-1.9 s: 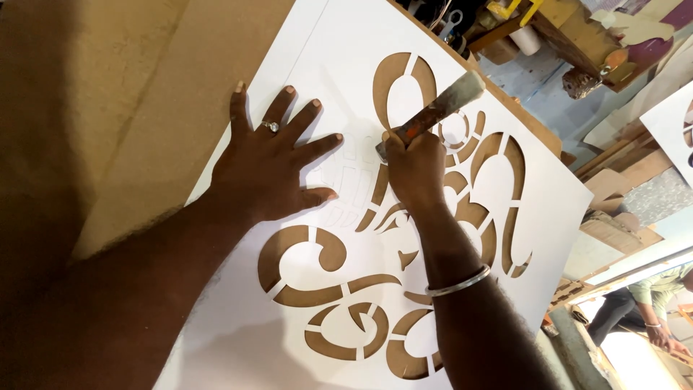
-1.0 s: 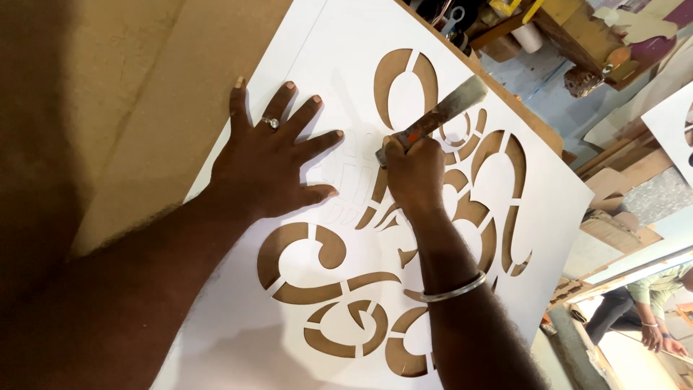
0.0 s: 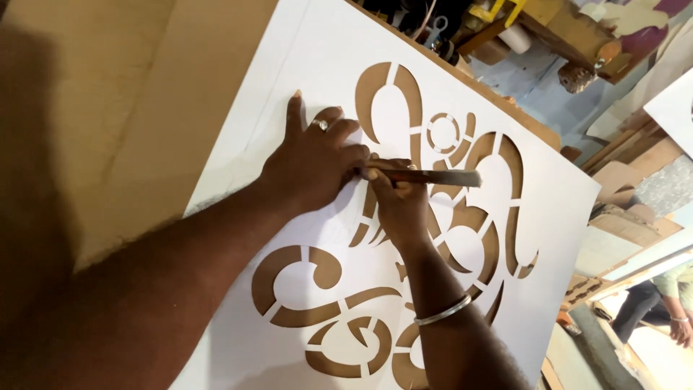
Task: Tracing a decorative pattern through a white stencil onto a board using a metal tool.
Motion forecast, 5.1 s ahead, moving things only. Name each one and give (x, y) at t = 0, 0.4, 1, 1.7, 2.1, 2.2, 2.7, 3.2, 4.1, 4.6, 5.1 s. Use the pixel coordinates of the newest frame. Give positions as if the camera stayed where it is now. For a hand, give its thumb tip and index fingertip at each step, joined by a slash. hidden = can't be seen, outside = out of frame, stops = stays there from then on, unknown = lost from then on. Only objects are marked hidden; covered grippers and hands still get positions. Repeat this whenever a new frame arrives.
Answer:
flat metal cutting knife: (420, 175) (441, 178) (445, 180) (411, 171) (410, 170) (409, 169) (401, 153) (397, 154) (398, 165) (397, 178) (397, 187)
left hand: (355, 175)/(362, 153) (354, 154)/(351, 155) (333, 271)/(329, 264) (327, 239)/(334, 192) (327, 241)/(333, 191) (327, 242)/(333, 192) (323, 244)/(332, 194) stops
right hand: (371, 171)/(371, 164) (391, 166)/(385, 162) (405, 167)/(396, 165) (368, 172)/(362, 189) (365, 173)/(361, 197) (365, 172)/(360, 195) (363, 167)/(358, 185) (361, 172)/(356, 189) (358, 182)/(357, 204) (356, 193)/(355, 214) (357, 202)/(355, 223)

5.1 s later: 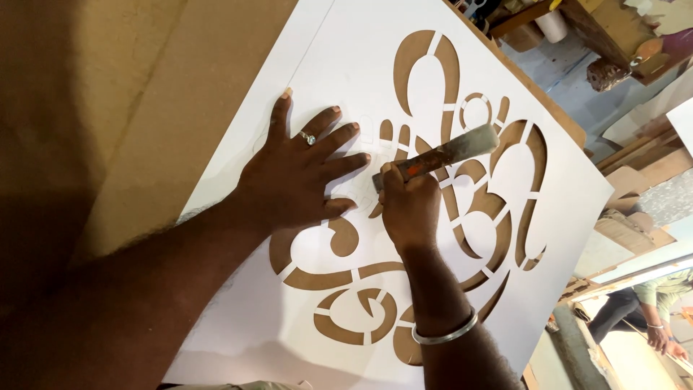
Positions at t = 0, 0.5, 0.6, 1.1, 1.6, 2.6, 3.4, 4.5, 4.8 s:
flat metal cutting knife: (435, 159) (433, 164) (433, 164) (460, 144) (459, 143) (454, 136) (449, 154) (443, 174) (450, 199)
right hand: (389, 168)/(382, 190) (388, 173)/(381, 196) (387, 173)/(380, 195) (411, 151)/(402, 169) (410, 145)/(401, 165) (409, 153)/(400, 171) (406, 168)/(397, 188) (400, 183)/(389, 199) (402, 193)/(394, 201)

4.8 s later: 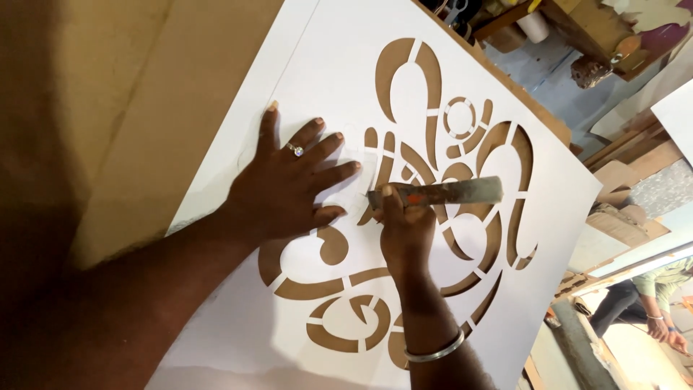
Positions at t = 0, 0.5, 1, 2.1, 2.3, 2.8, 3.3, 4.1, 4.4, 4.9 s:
flat metal cutting knife: (434, 194) (439, 213) (424, 228) (444, 238) (442, 238) (441, 243) (436, 247) (420, 234) (423, 217) (420, 215)
narrow white paper cutout strip: hidden (380, 181) (365, 180) (388, 140) (386, 164) (398, 145) hidden hidden hidden hidden
left hand: (339, 214)/(354, 164) (355, 177)/(382, 167) (351, 179)/(360, 182) (382, 143)/(384, 137) (371, 157)/(379, 155) (386, 147)/(383, 145) (317, 246)/(326, 226) (331, 233)/(342, 198) (333, 232)/(343, 197) (333, 222)/(344, 195)
right hand: (386, 191)/(380, 200) (390, 200)/(384, 202) (377, 209)/(372, 204) (404, 213)/(399, 204) (404, 214)/(399, 206) (402, 217)/(398, 209) (398, 220)/(393, 212) (384, 209)/(382, 204) (379, 203)/(371, 210) (376, 203)/(369, 210)

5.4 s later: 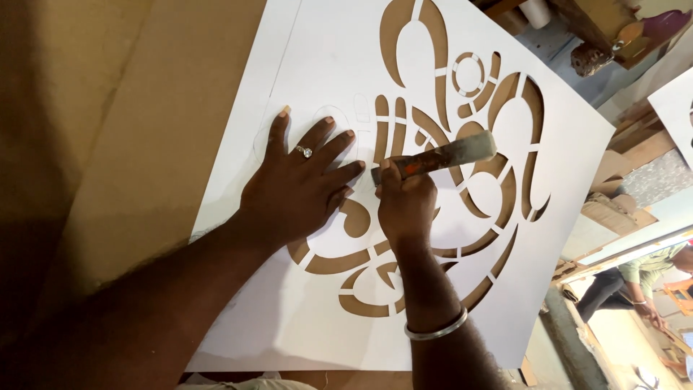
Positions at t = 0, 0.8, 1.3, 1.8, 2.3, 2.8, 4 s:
flat metal cutting knife: (433, 160) (430, 175) (426, 187) (424, 194) (444, 177) stops
right hand: (389, 169)/(380, 187) (381, 176)/(374, 194) (379, 186)/(367, 205) (380, 190)/(365, 213) (400, 170)/(391, 184) (396, 168)/(386, 190) (396, 185)/(384, 202)

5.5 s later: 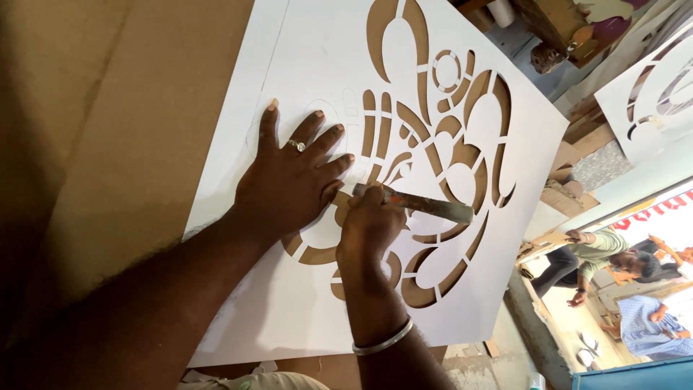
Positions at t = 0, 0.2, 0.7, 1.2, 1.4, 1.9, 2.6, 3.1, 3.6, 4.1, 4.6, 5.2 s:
flat metal cutting knife: (413, 203) (411, 204) (410, 205) (417, 205) (431, 201) (410, 211) (434, 231) (430, 236) (413, 238) (417, 174) (411, 173) (409, 156)
left hand: (336, 188)/(345, 159) (337, 188)/(345, 159) (340, 187)/(346, 158) (342, 183)/(351, 154) (345, 184)/(354, 156) (359, 189)/(375, 167) (374, 185)/(371, 181) (324, 241)/(330, 228) (327, 194)/(336, 156) (334, 200)/(343, 154) stops
right hand: (373, 188)/(356, 196) (372, 189)/(356, 197) (369, 191)/(355, 197) (380, 188)/(363, 198) (395, 183)/(382, 188) (375, 190)/(370, 187) (401, 204)/(394, 196) (400, 212)/(393, 202) (376, 212)/(373, 203) (374, 164)/(366, 168) (368, 162)/(359, 170) (367, 157)/(358, 173)

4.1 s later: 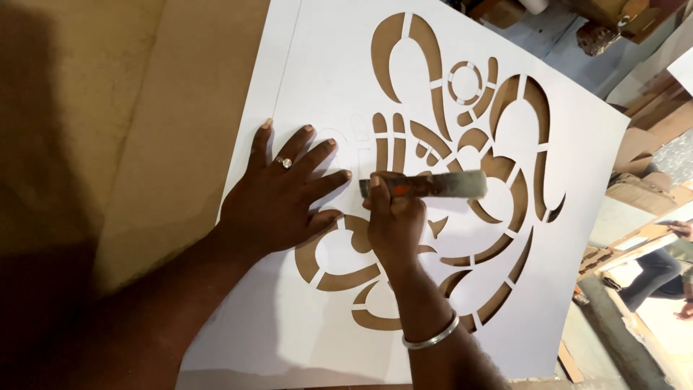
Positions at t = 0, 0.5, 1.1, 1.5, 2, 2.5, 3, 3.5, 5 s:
flat metal cutting knife: (423, 185) (417, 185) (413, 169) (411, 174) (409, 189) (407, 198) (421, 204) (428, 187) (424, 196)
right hand: (377, 181)/(372, 186) (370, 180)/(365, 189) (370, 175)/(365, 192) (368, 182)/(363, 197) (363, 194)/(357, 215) (363, 202)/(353, 222) (372, 199)/(362, 217) (381, 183)/(373, 196) (379, 201)/(367, 219)

